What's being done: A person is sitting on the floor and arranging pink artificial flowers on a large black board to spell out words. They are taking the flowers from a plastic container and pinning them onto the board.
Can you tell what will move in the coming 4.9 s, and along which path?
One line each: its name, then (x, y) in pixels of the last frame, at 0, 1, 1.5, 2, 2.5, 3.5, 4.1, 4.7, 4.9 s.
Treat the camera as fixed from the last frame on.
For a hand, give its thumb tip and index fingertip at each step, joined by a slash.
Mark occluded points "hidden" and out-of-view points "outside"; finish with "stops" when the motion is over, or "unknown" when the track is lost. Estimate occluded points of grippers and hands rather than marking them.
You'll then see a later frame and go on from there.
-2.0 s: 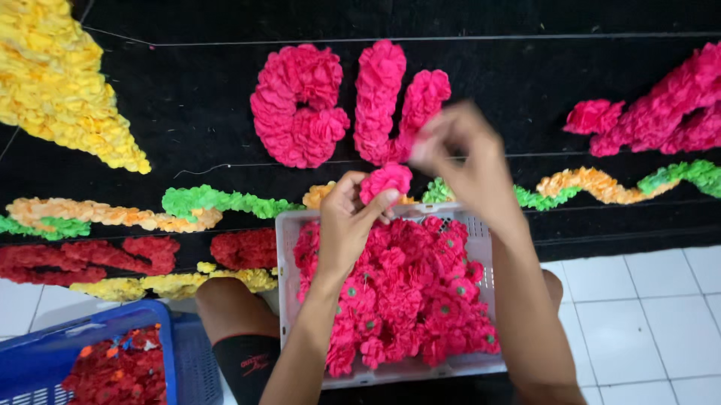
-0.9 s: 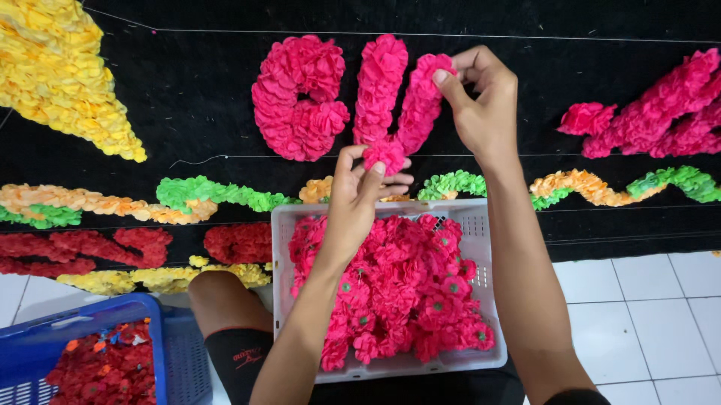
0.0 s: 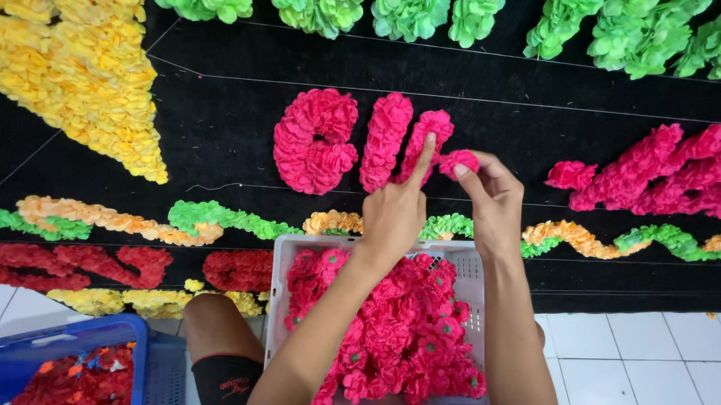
white plastic basket of pink flowers: (381, 324) (381, 324) (381, 324) (381, 324) (381, 324) (377, 344) (430, 324) stops
pink artificial flower: (458, 164) (437, 125) (445, 137) (440, 127) (442, 113) stops
clump of pink artificial flowers: (571, 174) (571, 174) (571, 174) (571, 174) (571, 174) (579, 180) (539, 218) (699, 157) (703, 159)
left hand: (420, 202)/(435, 144) (417, 204)/(432, 157) (420, 199)/(425, 175) (413, 201)/(428, 154) (417, 229)/(428, 180) (284, 373)/(276, 334) (351, 344)/(321, 308) (428, 362)/(409, 320) (453, 351)/(442, 318)
right hand: (453, 172)/(456, 159) (438, 134)/(440, 129) (433, 147)/(437, 134) (438, 135)/(437, 129) (447, 119)/(462, 143) (583, 193)/(595, 188) (554, 229)/(549, 231) (719, 153)/(715, 142) (718, 150)/outside

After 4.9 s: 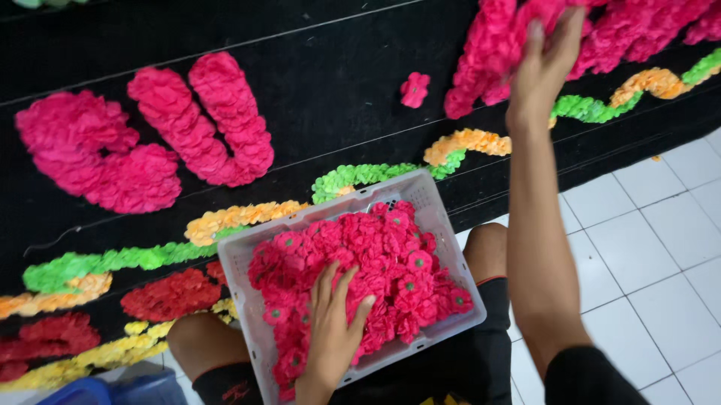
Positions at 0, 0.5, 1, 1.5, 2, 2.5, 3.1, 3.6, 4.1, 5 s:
clump of pink artificial flowers: (543, 16) (506, 77) (382, 183) (323, 231) hidden hidden hidden hidden hidden hidden
small bunch of pink artificial flowers: hidden (333, 267) (346, 225) (302, 246) (273, 237) (306, 246) (303, 245) (288, 248) (290, 248) (279, 235)
pink artificial flower: hidden hidden hidden hidden (317, 207) (300, 155) (298, 164) (314, 189) (302, 163) (288, 156)
left hand: (371, 303)/(357, 273) (341, 272)/(337, 258) (369, 238)/(342, 204) (326, 248)/(310, 236) (283, 241)/(272, 241) (315, 260)/(296, 253) (324, 255)/(304, 253) (310, 255)/(294, 256) (308, 254)/(295, 259) (312, 233)/(296, 239)
right hand: (543, 2)/outside (511, 79)/(504, 73) (395, 193)/(397, 192) (331, 230)/(330, 220) (329, 213)/(332, 204) (304, 156)/(309, 153) (305, 168)/(302, 163) (324, 196)/(321, 183) (312, 165)/(311, 157) (320, 228)/(325, 225)

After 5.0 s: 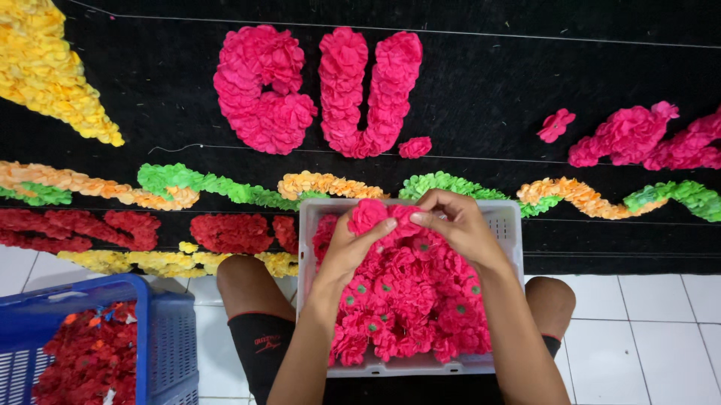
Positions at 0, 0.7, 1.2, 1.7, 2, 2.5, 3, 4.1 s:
small bunch of pink artificial flowers: (371, 217) (341, 195) (365, 208) (375, 206) (378, 202) (403, 181) (403, 197) (391, 175)
pink artificial flower: (404, 217) (410, 222) (421, 159) (417, 135) (422, 136) hidden hidden hidden
pink artificial flower: hidden hidden hidden hidden (411, 205) (422, 143) (422, 123) (423, 126)
left hand: (403, 226)/(385, 226) (359, 197)/(348, 196) (388, 219)/(373, 215) (389, 215)/(374, 214) (401, 210)/(388, 210) (393, 200)/(406, 142) (431, 204)/(419, 215) (407, 186)/(413, 152)
right hand: (411, 224)/(416, 223) (410, 232)/(416, 217) (424, 171)/(417, 166) (419, 139)/(437, 137) (409, 209)/(413, 205) (422, 159)/(429, 151) (424, 131)/(438, 128) (451, 189)/(451, 183)

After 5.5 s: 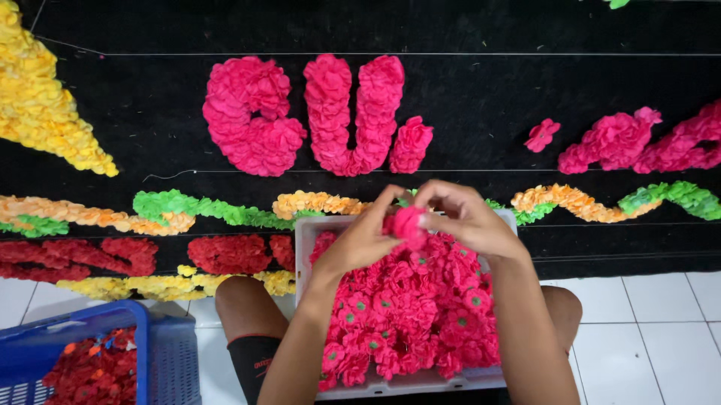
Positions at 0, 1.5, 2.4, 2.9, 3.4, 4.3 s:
small bunch of pink artificial flowers: (397, 224) (388, 204) (379, 205) (410, 196) (374, 201) (376, 223)
pink artificial flower: (411, 225) (428, 129) (417, 128) (417, 128) hidden hidden
pink artificial flower: hidden hidden (405, 192) (428, 158) (423, 112) hidden
pink artificial flower: hidden hidden hidden hidden (403, 191) (427, 118)
left hand: (414, 246)/(415, 203) (396, 213)/(382, 193) (401, 206)/(390, 185) (409, 200)/(423, 173) (398, 203)/(388, 179) (382, 227)/(378, 205)
right hand: (415, 230)/(413, 222) (428, 135)/(435, 129) (406, 205)/(410, 191) (423, 167)/(430, 157) (426, 120)/(434, 114) (428, 130)/(435, 123)

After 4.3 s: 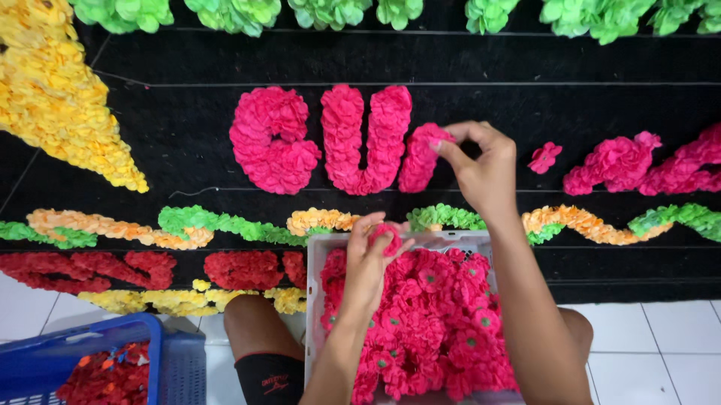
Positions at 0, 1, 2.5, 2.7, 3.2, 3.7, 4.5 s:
small bunch of pink artificial flowers: (384, 239) (447, 162) hidden hidden hidden hidden hidden
small bunch of pink artificial flowers: hidden (615, 157) (631, 161) (654, 189) (443, 230) (368, 218) (398, 223)
pink artificial flower: hidden hidden hidden hidden hidden (447, 167) (441, 103)
left hand: (391, 242)/(386, 220) (418, 206)/(426, 150) (434, 322)/(433, 286) (445, 310)/(448, 280) (435, 241)/(436, 233) (377, 225)/(370, 209) (406, 242)/(398, 217)
right hand: (434, 150)/(441, 144) (446, 174)/(456, 155) (629, 164)/(636, 156) (642, 195)/(643, 199) (437, 254)/(447, 238) (445, 176)/(450, 170) (420, 193)/(425, 191)

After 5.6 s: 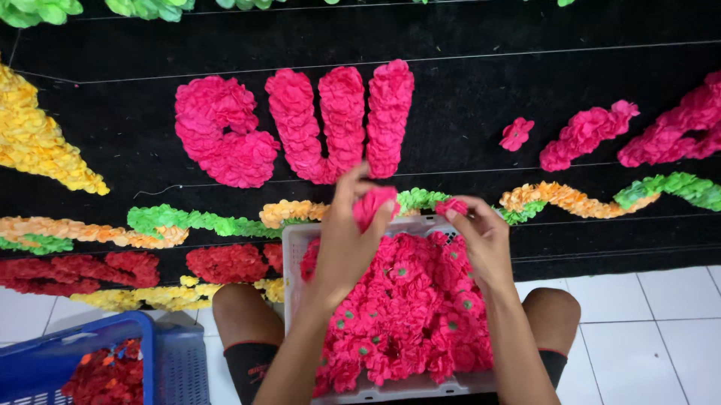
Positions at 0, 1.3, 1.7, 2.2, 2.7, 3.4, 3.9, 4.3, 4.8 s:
small bunch of pink artificial flowers: (375, 207) (393, 246) (398, 243) (404, 238) (419, 195) (409, 187) hidden hidden hidden
pink artificial flower: (452, 208) (426, 178) (418, 160) (428, 171) (428, 171) (428, 171) (428, 171) (428, 171) hidden
pink artificial flower: hidden hidden hidden (419, 239) (494, 248) (446, 306) (432, 307) (426, 295) (506, 251)
left hand: (395, 213)/(374, 168) (396, 256)/(391, 236) (401, 256)/(393, 237) (408, 239)/(410, 232) (419, 200)/(427, 161) (402, 182)/(403, 176) (383, 312)/(381, 282) (394, 330)/(392, 293) (375, 314)/(364, 303)
right hand: (446, 218)/(450, 205) (427, 182)/(431, 176) (420, 162)/(436, 162) (422, 246)/(425, 240) (493, 257)/(503, 248) (441, 312)/(440, 301) (429, 309)/(427, 301) (422, 304)/(421, 292) (553, 272)/(521, 258)

